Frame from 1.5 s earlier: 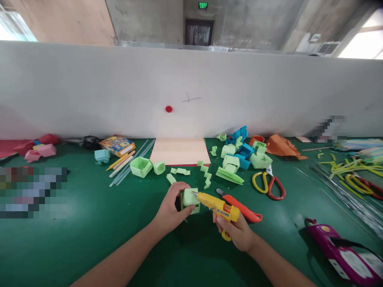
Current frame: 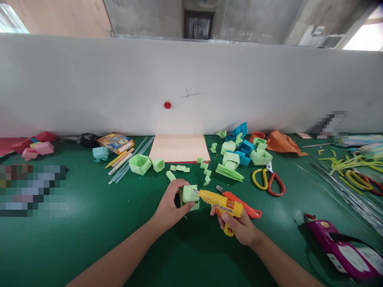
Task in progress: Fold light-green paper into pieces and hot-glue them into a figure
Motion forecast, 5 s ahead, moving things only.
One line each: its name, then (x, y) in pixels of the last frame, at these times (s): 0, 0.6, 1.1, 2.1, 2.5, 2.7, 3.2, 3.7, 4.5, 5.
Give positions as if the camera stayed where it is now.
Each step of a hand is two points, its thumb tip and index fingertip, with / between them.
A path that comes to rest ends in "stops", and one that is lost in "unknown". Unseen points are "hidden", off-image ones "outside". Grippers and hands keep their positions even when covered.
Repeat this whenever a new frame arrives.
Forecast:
yellow hot glue gun: (226, 206) (226, 207) (232, 206) (225, 219) (287, 241) (282, 251) (249, 242) (250, 218) (261, 220) (241, 244)
orange utility knife: (244, 206) (244, 206) (244, 206) (244, 206) (244, 206) (244, 206) (244, 206) (244, 206) (260, 201) (255, 203)
right hand: (221, 213)/(213, 217) (219, 214)/(224, 228) (225, 216)/(217, 219) (221, 223)/(214, 216) (268, 230)/(268, 228) (270, 242)/(271, 237) (243, 240)/(245, 233) (246, 216)/(262, 236) (255, 221)/(270, 238) (267, 241)/(259, 214)

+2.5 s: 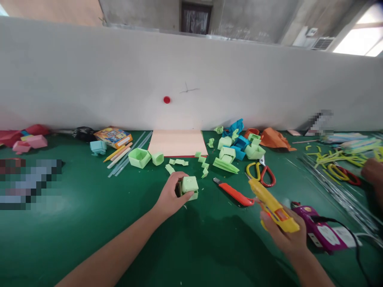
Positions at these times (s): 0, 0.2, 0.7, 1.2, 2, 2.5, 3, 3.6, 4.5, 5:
yellow hot glue gun: (276, 210) (271, 221) (244, 218) (245, 199) (254, 201) (237, 221) stops
light-green boxy paper figure: (189, 187) (189, 187) (189, 186) (190, 187) (190, 186) (189, 187) (182, 193) (178, 197) stops
folded light-green paper strip: (178, 162) (178, 162) (178, 162) (178, 162) (178, 162) (178, 162) (178, 162) (178, 162) (173, 161) (182, 181)
orange utility knife: (235, 194) (235, 194) (235, 194) (235, 194) (254, 187) (248, 190) stops
left hand: (191, 192)/(188, 179) (191, 191)/(188, 178) (192, 190)/(189, 178) (193, 191)/(189, 178) (192, 191)/(188, 178) (192, 191)/(188, 178) (183, 197)/(180, 184) (178, 201)/(177, 187) stops
right hand: (260, 213)/(259, 212) (261, 224)/(261, 220) (238, 224)/(239, 218) (240, 203)/(254, 220) (248, 208)/(261, 222) (258, 224)/(251, 202) (263, 234)/(251, 211) (203, 175)/(198, 169) (181, 162)/(181, 164) (187, 173)/(192, 182)

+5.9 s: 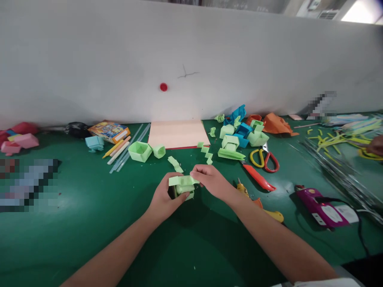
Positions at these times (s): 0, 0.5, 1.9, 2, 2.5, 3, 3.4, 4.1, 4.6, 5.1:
right hand: (190, 172)/(198, 181) (195, 172)/(193, 174) (194, 186)/(187, 184) stops

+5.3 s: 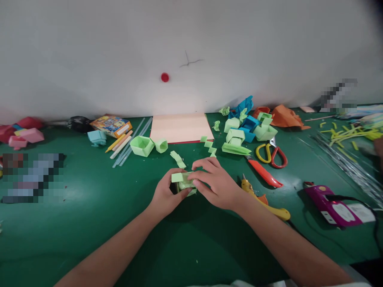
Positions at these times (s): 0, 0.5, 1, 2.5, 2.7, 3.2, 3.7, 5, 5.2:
light-green boxy paper figure: (186, 186) (185, 186) (186, 186) (182, 179) (182, 177) (183, 176) (183, 180) (187, 183) (188, 183)
folded light-green paper strip: (184, 177) (185, 177) (187, 177) (199, 171) (199, 173) (198, 175) hidden (193, 193) (192, 191)
left hand: (188, 187)/(184, 174) (188, 187)/(184, 174) (189, 188)/(185, 174) (184, 182)/(158, 165) (183, 182)/(161, 169) (179, 180)/(179, 167) (187, 193)/(182, 168) (183, 185)/(185, 171) (177, 178)/(179, 175)
right hand: (196, 181)/(189, 181) (196, 181)/(190, 182) (197, 181)/(191, 170) (192, 189)/(193, 168) (189, 191)/(193, 170) (185, 193)/(195, 165) (186, 193)/(187, 169) (191, 196)/(189, 164) (191, 194)/(191, 164)

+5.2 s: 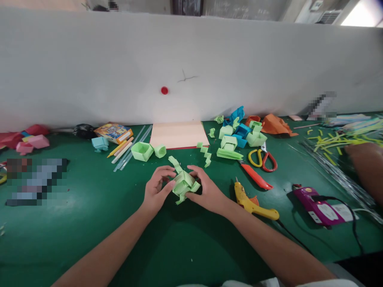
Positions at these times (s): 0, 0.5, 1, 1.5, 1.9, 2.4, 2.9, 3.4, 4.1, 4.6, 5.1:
light-green boxy paper figure: (184, 184) (185, 184) (186, 182) (187, 182) (192, 180) (192, 179) (191, 180) (189, 179) stops
folded light-green paper strip: (188, 192) (189, 190) (189, 188) (191, 187) (195, 182) (196, 180) (192, 180) (190, 178) (190, 181) stops
left hand: (174, 180)/(176, 177) (171, 176)/(172, 177) (176, 179)/(178, 182) (175, 181)/(179, 183) (178, 183)/(185, 180) (180, 187)/(188, 177) (179, 185)/(189, 178) (178, 184)/(187, 177) (175, 182)/(183, 176) (174, 181)/(179, 173) (171, 180)/(178, 173)
right hand: (187, 195)/(187, 167) (189, 194)/(188, 168) (188, 188)/(188, 169) (190, 186)/(188, 169) (194, 178)/(194, 167) (193, 177)/(194, 169) (196, 176)/(194, 168) (193, 183)/(194, 168) stops

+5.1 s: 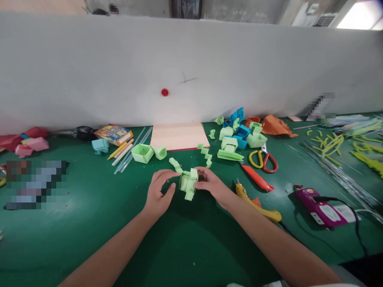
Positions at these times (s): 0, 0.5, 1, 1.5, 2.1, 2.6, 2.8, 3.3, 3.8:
left hand: (173, 182)/(179, 175) (175, 185)/(186, 180) (176, 186)/(189, 183) stops

